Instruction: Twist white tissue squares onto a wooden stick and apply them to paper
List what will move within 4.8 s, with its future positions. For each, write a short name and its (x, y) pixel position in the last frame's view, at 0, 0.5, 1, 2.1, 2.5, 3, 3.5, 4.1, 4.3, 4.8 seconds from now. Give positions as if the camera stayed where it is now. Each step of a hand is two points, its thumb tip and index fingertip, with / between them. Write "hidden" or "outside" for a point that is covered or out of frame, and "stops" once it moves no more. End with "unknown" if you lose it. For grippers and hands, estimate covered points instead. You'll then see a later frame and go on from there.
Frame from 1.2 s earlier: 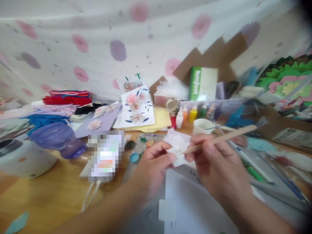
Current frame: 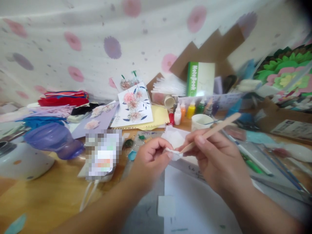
left hand: (173, 152)/(171, 155) (172, 155)/(172, 150) (172, 156)/(163, 155) (179, 153)/(175, 149) (177, 152)/(173, 149) stops

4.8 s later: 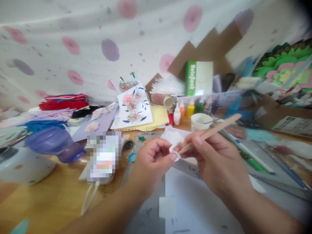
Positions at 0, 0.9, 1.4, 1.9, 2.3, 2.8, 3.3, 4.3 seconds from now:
wooden stick: (210, 134) (232, 116) (237, 118) (218, 134) (218, 136) (224, 128) (226, 127) (217, 120)
white tissue square: (175, 153) (175, 147) (174, 146) (176, 153) (176, 153) (177, 148) (172, 147) (175, 150)
left hand: (177, 152)/(171, 151) (169, 147)/(165, 153) (169, 146)/(165, 153) (173, 149)/(170, 155) (174, 150)/(170, 155) (175, 154)/(166, 152) (167, 152)/(168, 149) (168, 149)/(165, 161)
right hand: (193, 137)/(190, 142) (212, 116)/(212, 122) (204, 126)/(202, 131) (190, 141)/(187, 142) (189, 144)/(185, 145) (197, 134)/(194, 138) (203, 130)/(199, 136) (198, 124)/(196, 130)

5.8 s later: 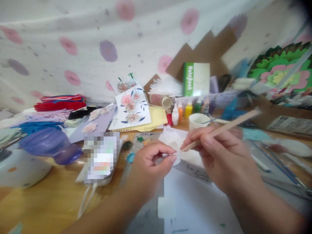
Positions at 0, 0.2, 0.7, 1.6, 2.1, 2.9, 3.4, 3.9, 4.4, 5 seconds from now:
wooden stick: (220, 130) (217, 134) (216, 134) (215, 136) (220, 131) (210, 141) (215, 121) (221, 136) (217, 138) (207, 123)
white tissue square: (175, 157) (174, 157) (174, 157) (173, 157) (170, 153) (173, 156) (165, 149) (174, 150) (175, 148) (163, 137)
left hand: (173, 156)/(175, 158) (171, 156)/(177, 159) (171, 155)/(176, 160) (172, 156)/(174, 158) (162, 149)/(159, 162) (171, 154)/(169, 162) (164, 147)/(164, 155) (170, 152)/(167, 161) (173, 155)/(167, 160) (164, 142)/(165, 140)
right hand: (200, 135)/(194, 141) (198, 140)/(194, 145) (195, 143)/(188, 145) (190, 144)/(183, 146) (196, 137)/(190, 141) (186, 143)/(181, 147) (194, 123)/(193, 129) (193, 140)/(188, 143) (197, 137)/(194, 138) (193, 129)/(193, 135)

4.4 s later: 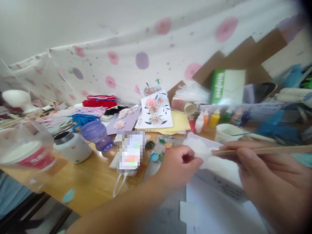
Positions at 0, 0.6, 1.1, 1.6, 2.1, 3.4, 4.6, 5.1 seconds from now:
wooden stick: (261, 151) (243, 134) (282, 151) (274, 153) (272, 152) (268, 152) (265, 151) (271, 151)
white tissue square: (203, 155) (189, 142) (203, 152) (205, 158) (206, 160) (205, 162) (202, 154) (203, 157)
left hand: (200, 160)/(194, 165) (191, 146)/(190, 145) (198, 156)/(196, 153) (204, 160)/(202, 159) (204, 157)/(200, 160) (202, 159)/(200, 162) (200, 160)/(198, 149) (202, 159)/(196, 159)
right hand: (234, 147)/(230, 147) (224, 139)/(224, 144) (243, 152)/(237, 151) (237, 154)/(229, 154) (237, 155)/(227, 156) (233, 155)/(229, 152) (229, 154)/(226, 154) (238, 156)/(232, 152)

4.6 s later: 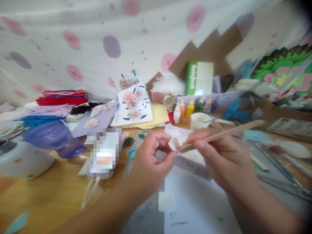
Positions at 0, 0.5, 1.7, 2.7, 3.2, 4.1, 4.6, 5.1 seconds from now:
wooden stick: (221, 135) (225, 134) (223, 135) (218, 143) (219, 139) (220, 132) (217, 135) (220, 134)
left hand: (173, 151)/(170, 141) (174, 150)/(168, 151) (173, 151)/(171, 155) (177, 154)/(173, 153) (177, 154)/(173, 152) (176, 149)/(171, 149) stops
right hand: (194, 142)/(190, 143) (201, 143)/(195, 140) (194, 141)/(190, 141) (192, 149)/(185, 148) unknown

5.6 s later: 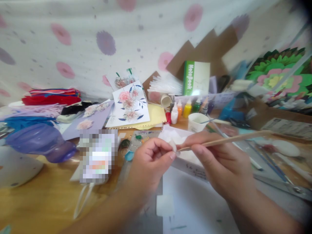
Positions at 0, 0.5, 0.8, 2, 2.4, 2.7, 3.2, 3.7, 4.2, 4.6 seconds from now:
wooden stick: (224, 140) (218, 139) (219, 139) (226, 139) (221, 141) (221, 137) (217, 136) (217, 136) (217, 137) (216, 138)

